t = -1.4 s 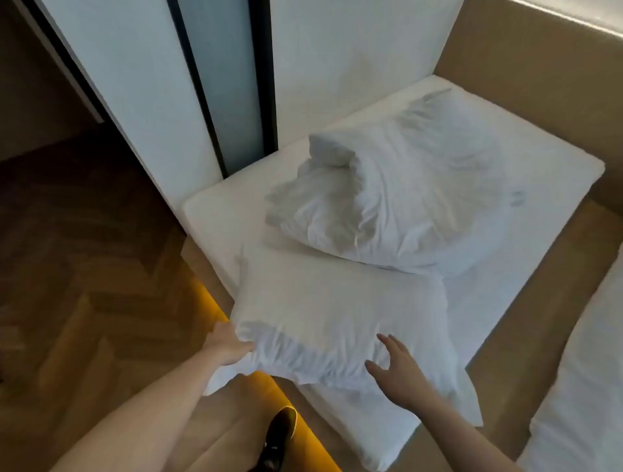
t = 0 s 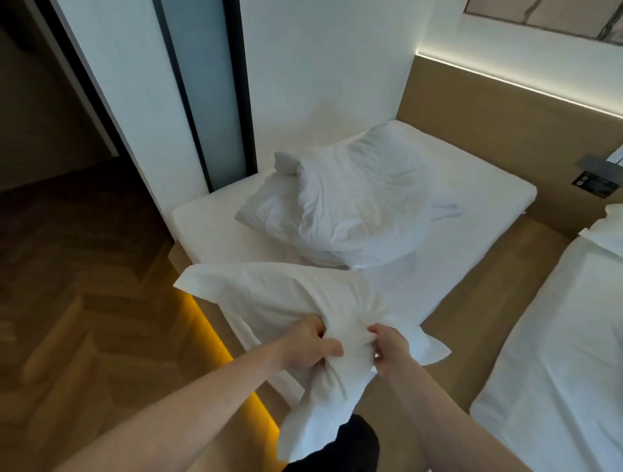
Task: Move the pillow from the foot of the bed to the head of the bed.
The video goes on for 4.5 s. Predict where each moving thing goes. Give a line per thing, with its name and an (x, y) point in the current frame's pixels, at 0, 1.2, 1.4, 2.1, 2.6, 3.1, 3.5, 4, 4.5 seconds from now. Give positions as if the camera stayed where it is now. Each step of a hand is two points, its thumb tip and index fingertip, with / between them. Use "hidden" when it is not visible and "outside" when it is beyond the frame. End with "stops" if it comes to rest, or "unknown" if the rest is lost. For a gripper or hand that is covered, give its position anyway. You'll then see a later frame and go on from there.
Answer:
white pillow: (321, 326) (407, 336) (434, 325) (484, 240) (491, 219) (476, 168) (456, 187) stops
white duvet: (341, 200) (341, 200) (341, 200) (341, 200) (341, 200) (341, 200) (341, 200) (345, 206) (323, 158)
left hand: (343, 353)/(349, 342) (428, 216)/(398, 222) (461, 176)/(428, 191) (537, 105)/(520, 103) (533, 91)/(511, 90) (501, 117)/(485, 116) (451, 199)/(439, 204) (398, 218)/(395, 236) (351, 111)/(332, 119)
right hand: (366, 334)/(368, 333) (505, 220)/(512, 206) (548, 201)/(557, 186) (583, 143)/(582, 146) (567, 113)/(562, 121) (529, 100)/(533, 101) (469, 173)/(465, 173) (413, 195)/(412, 192) (377, 118)/(380, 110)

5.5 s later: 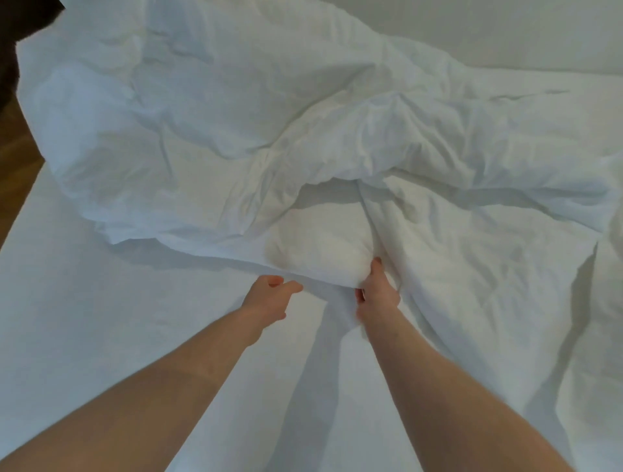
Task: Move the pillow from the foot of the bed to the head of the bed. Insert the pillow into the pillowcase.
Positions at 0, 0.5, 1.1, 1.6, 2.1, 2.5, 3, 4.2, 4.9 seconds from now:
white pillow: (316, 238) (323, 273) hidden hidden hidden outside outside hidden hidden
white duvet: (292, 122) (292, 122) (292, 122) (292, 122) (292, 122) (292, 122) (292, 122) (249, 187) (225, 188)
left hand: (300, 285)/(283, 281) (272, 282)/(256, 291) outside unknown
right hand: (371, 251)/(376, 272) (345, 326)/(349, 330) outside unknown

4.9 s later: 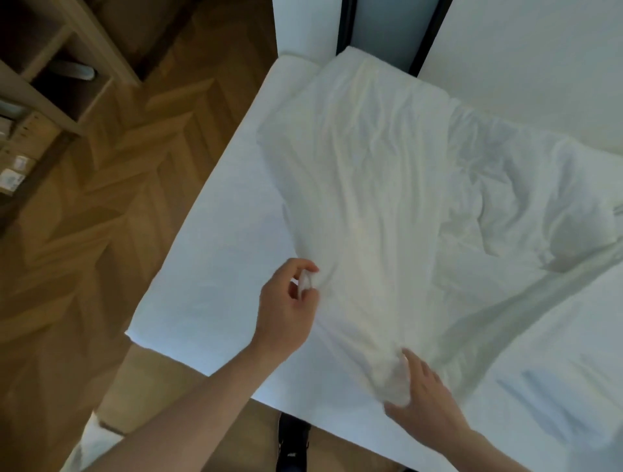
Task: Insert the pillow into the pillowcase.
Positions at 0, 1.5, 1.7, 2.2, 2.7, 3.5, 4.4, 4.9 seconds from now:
white duvet: (433, 224) (437, 260) (420, 258) (414, 269) (414, 269) (351, 269) (363, 266) (363, 266)
left hand: (307, 292)/(316, 278) (245, 384)/(269, 368) (273, 409)/(289, 389) (199, 403)/(205, 385) (197, 342)/(194, 325) (172, 299)/(175, 296) (96, 355)/(108, 325) outside
right hand: (380, 402)/(401, 347) (424, 452)/(416, 448) (437, 457)/(433, 453) outside/(372, 428) (315, 409)/(332, 372) (225, 339)/(236, 363) (152, 376)/(190, 356) outside/(61, 296)

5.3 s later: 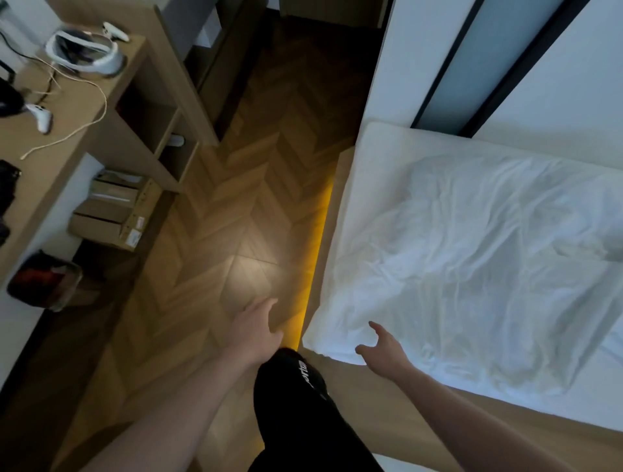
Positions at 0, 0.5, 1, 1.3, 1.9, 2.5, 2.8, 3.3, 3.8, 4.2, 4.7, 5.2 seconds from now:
white duvet: (482, 268) (482, 268) (482, 268) (482, 268) (482, 268) (482, 268) (482, 268) (492, 242) (486, 247) (480, 242) (478, 228) (479, 233)
left hand: (279, 327)/(275, 297) (264, 260)/(267, 235) (293, 177)/(302, 164) (291, 158)/(303, 150) (345, 147)/(354, 144) (393, 155)/(391, 157) (425, 162)/(418, 171) (443, 147)/(447, 143) (402, 167)/(410, 165) (449, 125)/(450, 131) (434, 117)/(443, 120) (396, 132)/(377, 144)
right hand: (361, 347)/(371, 320) (327, 275)/(343, 256) (335, 223)/(357, 216) (329, 209)/(353, 207) (361, 200)/(383, 201) (394, 191)/(414, 197) (399, 187)/(420, 193) (419, 149)/(450, 160) (443, 163)/(441, 163) (433, 190)/(435, 186) (427, 138)/(435, 133) (437, 146)/(439, 144)

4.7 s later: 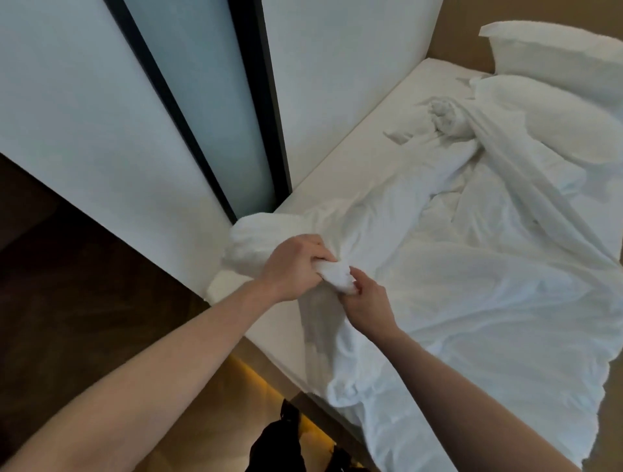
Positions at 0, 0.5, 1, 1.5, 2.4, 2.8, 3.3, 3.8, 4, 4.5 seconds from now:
white duvet: (458, 272) (459, 272) (425, 252) (407, 273) (407, 273) (403, 318) (436, 336) (464, 380) (455, 381) (389, 302)
left hand: (323, 272)/(336, 264) (289, 315)/(271, 333) (205, 222)/(195, 227) (222, 304)/(211, 289) (321, 436)/(309, 415) outside/(354, 454) outside outside outside outside
right hand: (342, 292)/(337, 274) (370, 291)/(371, 288) (346, 273)/(339, 275) (314, 338)/(316, 315) outside/(417, 461) outside/(442, 460) outside outside outside outside

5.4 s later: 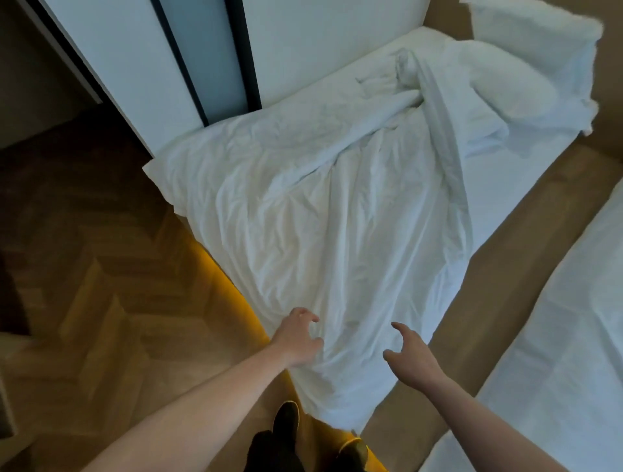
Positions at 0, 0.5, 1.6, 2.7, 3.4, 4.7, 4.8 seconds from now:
white duvet: (326, 219) (326, 219) (326, 219) (326, 219) (326, 219) (429, 123) (439, 112)
left hand: (322, 338)/(315, 319) (378, 304)/(368, 277) (485, 168)/(456, 151) (549, 102)/(506, 102) (498, 123)/(471, 122) (521, 147)/(526, 145) (524, 134)/(524, 135)
right hand: (389, 351)/(395, 320) (478, 313)/(479, 281) (609, 167)/(583, 145) outside/(602, 62) (546, 91)/(522, 85) (487, 102)/(483, 105) (499, 91)/(497, 94)

